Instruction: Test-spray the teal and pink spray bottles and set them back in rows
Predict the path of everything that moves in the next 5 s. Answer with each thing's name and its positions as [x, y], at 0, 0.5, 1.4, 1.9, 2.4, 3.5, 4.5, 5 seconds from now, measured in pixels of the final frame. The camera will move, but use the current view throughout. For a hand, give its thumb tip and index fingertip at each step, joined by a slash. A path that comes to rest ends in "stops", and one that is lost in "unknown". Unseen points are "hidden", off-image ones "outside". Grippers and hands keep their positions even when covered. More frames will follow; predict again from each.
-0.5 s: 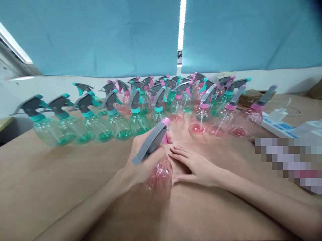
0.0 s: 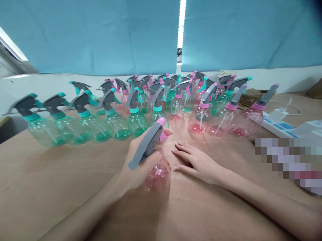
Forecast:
right hand: [176, 170]/[171, 151] [178, 162]/[176, 146] stops

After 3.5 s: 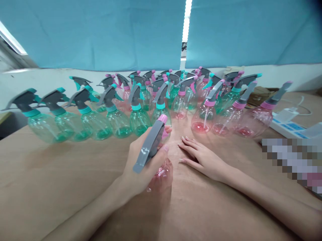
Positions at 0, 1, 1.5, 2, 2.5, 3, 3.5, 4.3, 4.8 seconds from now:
left hand: [168, 148]/[171, 121] [166, 153]/[176, 136] [160, 156]/[169, 147] [163, 151]/[172, 135] [166, 147]/[173, 134] [166, 147]/[174, 133] [164, 148]/[171, 133] [161, 147]/[173, 131] unknown

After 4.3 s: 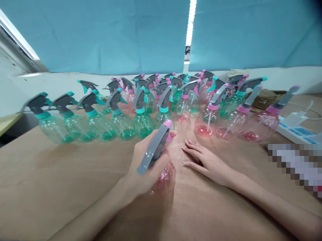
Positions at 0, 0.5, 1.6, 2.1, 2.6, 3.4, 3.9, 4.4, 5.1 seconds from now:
pink spray bottle: [161, 165] hidden [162, 160] [162, 159] [162, 159] [161, 157] [167, 156] [182, 141] [184, 118]
right hand: [185, 164]/[181, 148] [185, 163]/[182, 148] [184, 160]/[181, 148] [184, 160]/[180, 147] [184, 161]/[180, 147] [184, 163]/[180, 148] [164, 189]/[166, 148] [180, 156]/[184, 132] [182, 125]/[189, 115]

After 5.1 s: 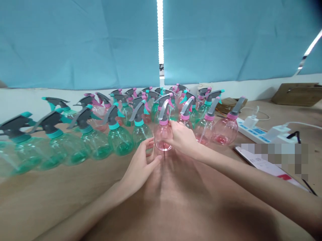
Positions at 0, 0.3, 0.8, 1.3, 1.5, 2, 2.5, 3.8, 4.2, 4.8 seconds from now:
pink spray bottle: [185, 120] [185, 120] [183, 125] [183, 128] [187, 133] [187, 153] [140, 197] hidden hidden [113, 197]
left hand: [159, 153]/[155, 139] [159, 151]/[157, 140] [172, 152]/[173, 149] [173, 155]/[174, 156] [173, 157]/[175, 158] [171, 162]/[167, 149] [153, 179]/[147, 143] unknown
right hand: [161, 138]/[166, 127] [164, 138]/[168, 122] [183, 125]/[188, 115] [181, 128]/[187, 124] [184, 133]/[190, 128] [182, 158]/[189, 148] [127, 231]/[135, 190] [164, 184]/[160, 164] stops

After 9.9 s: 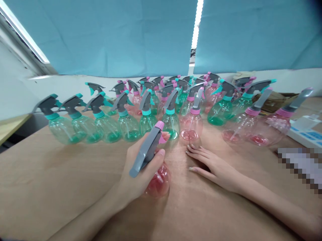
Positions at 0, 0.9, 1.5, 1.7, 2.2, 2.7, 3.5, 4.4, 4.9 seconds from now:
pink spray bottle: [156, 168] [156, 170] [153, 175] [153, 177] [156, 172] [156, 171] [157, 168] [166, 174] [171, 177]
left hand: [163, 151]/[168, 137] [162, 150]/[171, 134] [159, 163]/[172, 152] [156, 166]/[167, 161] [162, 153]/[173, 140] [164, 154]/[172, 139] [164, 159]/[168, 141] unknown
right hand: [192, 169]/[185, 153] [192, 170]/[186, 153] [193, 168]/[187, 153] [192, 168]/[187, 153] [193, 168]/[187, 153] [193, 168]/[186, 154] [193, 168]/[185, 153] [192, 170]/[185, 156] [183, 220]/[177, 170]

